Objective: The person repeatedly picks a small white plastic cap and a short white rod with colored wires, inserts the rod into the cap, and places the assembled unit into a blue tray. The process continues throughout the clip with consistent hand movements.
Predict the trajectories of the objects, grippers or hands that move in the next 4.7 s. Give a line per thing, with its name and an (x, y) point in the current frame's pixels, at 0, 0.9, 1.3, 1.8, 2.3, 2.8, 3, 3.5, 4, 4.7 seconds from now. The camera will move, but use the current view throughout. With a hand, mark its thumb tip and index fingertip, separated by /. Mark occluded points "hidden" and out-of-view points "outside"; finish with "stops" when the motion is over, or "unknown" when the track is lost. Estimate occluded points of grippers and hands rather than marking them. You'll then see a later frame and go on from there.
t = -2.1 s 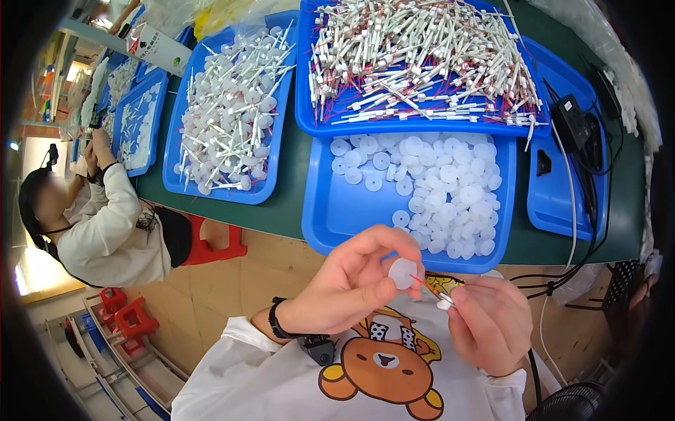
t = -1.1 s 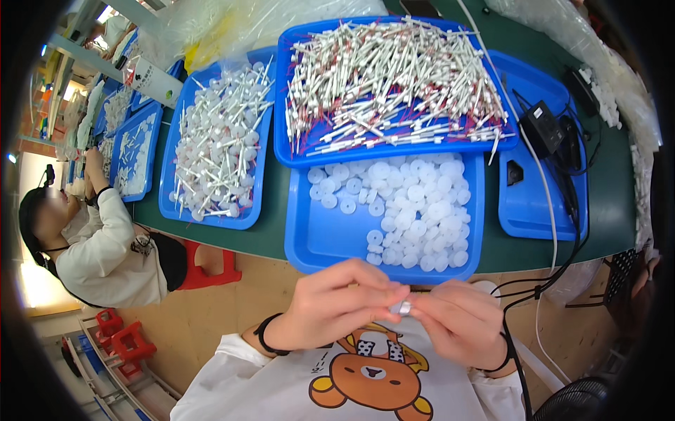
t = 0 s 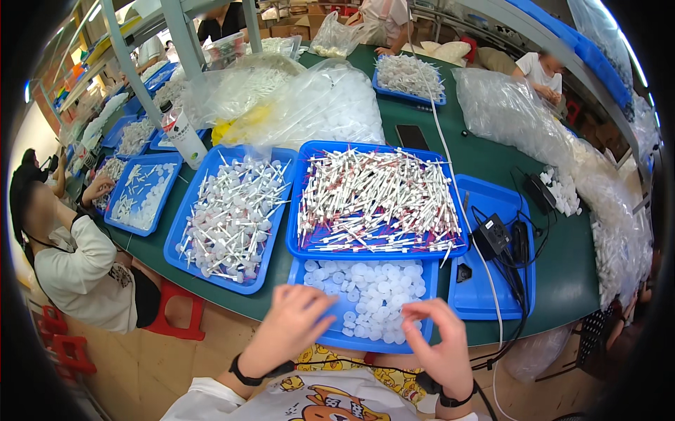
left hand: (328, 319)/(332, 299) (349, 326)/(353, 318) (351, 326)/(353, 319) (351, 324)/(351, 317) (341, 312)/(337, 303) (328, 302)/(328, 297) (329, 302)/(329, 297) (330, 303)/(329, 298) (331, 304)/(329, 298) (325, 306)/(321, 300)
right hand: (404, 326)/(409, 308) (400, 181)/(395, 182) (411, 156)/(409, 154) (406, 158)/(407, 156) (318, 246)/(295, 218) outside outside outside outside outside

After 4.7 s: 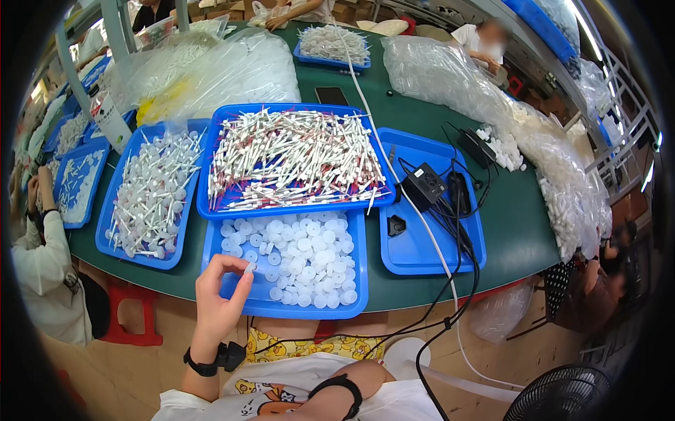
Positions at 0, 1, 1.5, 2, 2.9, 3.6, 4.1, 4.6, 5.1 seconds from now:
translucent white plastic cap: (250, 267) (299, 303) (290, 299) (293, 304) (302, 313) (291, 339) (294, 329) (290, 323) (279, 320)
white rod with red wires: hidden (316, 305) hidden hidden (319, 318) (298, 340) (301, 328) (315, 332) (290, 324)
left hand: (248, 275)/(243, 269) (297, 309)/(295, 297) (282, 302)/(288, 290) (289, 312)/(293, 292) (301, 324)/(302, 303) (288, 342)/(288, 327) (292, 339)/(294, 320) (289, 337)/(291, 310) (278, 333)/(280, 312)
right hand: outside (335, 319)/(320, 296) (318, 322)/(301, 302) (324, 315)/(309, 296) (319, 327)/(318, 312) (301, 335)/(295, 350) (299, 340)/(298, 334) (309, 342)/(319, 326) (299, 332)/(300, 322)

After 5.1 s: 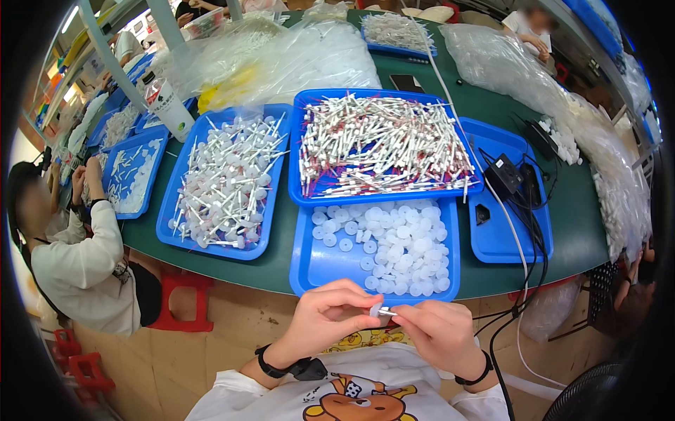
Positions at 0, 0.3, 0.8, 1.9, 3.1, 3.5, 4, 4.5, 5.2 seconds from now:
translucent white plastic cap: (376, 309) (321, 280) hidden hidden hidden hidden hidden hidden hidden
white rod with red wires: (388, 313) (339, 276) hidden hidden hidden hidden hidden hidden hidden
translucent white plastic cap: hidden hidden hidden (376, 265) (388, 296) (386, 305) (278, 226) hidden hidden
white rod with red wires: hidden hidden hidden (422, 279) (400, 298) (397, 302) (297, 216) hidden hidden
left hand: (373, 323)/(378, 301) (321, 290)/(315, 269) (345, 280)/(344, 267) (367, 268)/(377, 247) (382, 307)/(387, 287) (383, 316)/(385, 298) (279, 238)/(271, 221) (349, 269)/(349, 246) (364, 252)/(367, 236)
right hand: (396, 321)/(399, 311) (411, 282)/(416, 237) (406, 163)/(407, 159) (433, 284)/(429, 270) (401, 303)/(405, 290) (394, 308)/(393, 299) (392, 283)/(394, 242) (384, 177)/(388, 169) (396, 155)/(395, 148)

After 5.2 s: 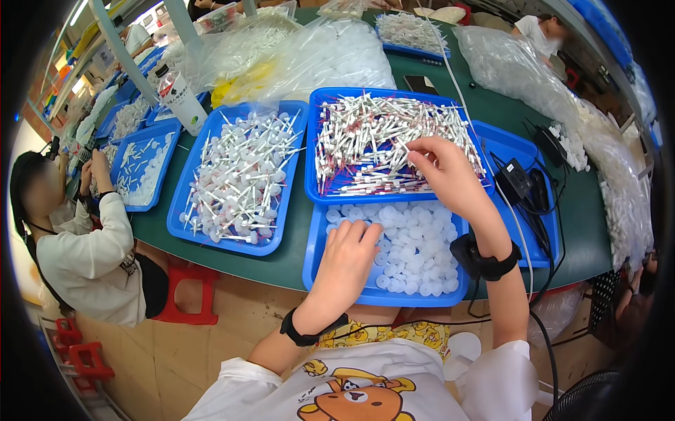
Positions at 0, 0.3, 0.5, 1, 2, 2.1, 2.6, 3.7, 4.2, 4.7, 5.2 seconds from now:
translucent white plastic cap: hidden hidden hidden (377, 269) (383, 284) (383, 283) (393, 292) hidden hidden hidden hidden
white rod with red wires: (409, 154) (435, 147) (433, 195) (418, 289) (417, 293) (421, 294) (408, 293) hidden hidden hidden hidden
left hand: (374, 251)/(377, 234) (371, 250)/(373, 234) (369, 250)/(371, 234) (375, 276)/(387, 261) (381, 297)/(384, 273) (381, 297)/(385, 273) (391, 310)/(394, 286) (234, 208)/(220, 188) (336, 248)/(337, 235) (380, 270)/(381, 254) (380, 269)/(383, 250)
right hand: (409, 155)/(408, 148) (433, 153)/(429, 147) (443, 215)/(441, 197) (416, 297)/(418, 285) (431, 314)/(421, 288) (433, 314)/(422, 290) (409, 303)/(415, 289) unknown

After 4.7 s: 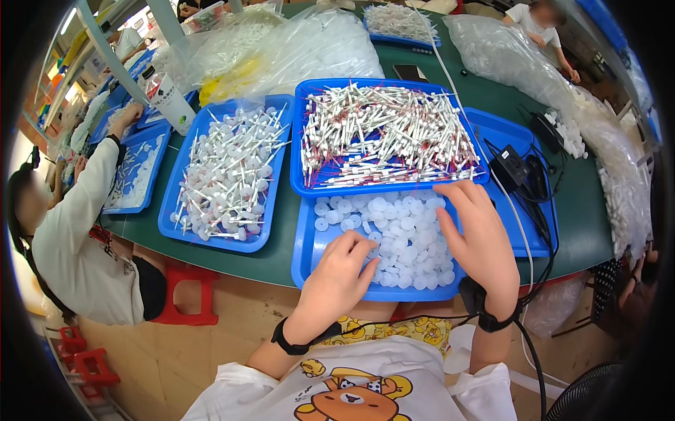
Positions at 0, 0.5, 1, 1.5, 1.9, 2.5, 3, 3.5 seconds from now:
translucent white plastic cap: hidden (373, 251) (374, 261) (389, 277) (401, 290) (401, 315) (355, 287) hidden
white rod with red wires: hidden (435, 179) (442, 277) (445, 312) (432, 309) (435, 325) (380, 284) hidden
left hand: (373, 263)/(374, 247) (373, 262)/(375, 243) (372, 274)/(378, 248) (380, 290)/(391, 261) (390, 303)/(407, 273) (393, 329)/(405, 301) (349, 300)/(348, 270) (321, 247)/(318, 227)
right hand: (442, 212)/(441, 191) (436, 185)/(436, 172) (428, 284)/(431, 265) (417, 299)/(426, 297) (408, 301)/(416, 290) (399, 327)/(416, 317) (400, 319)/(414, 283) (488, 219)/(495, 193)

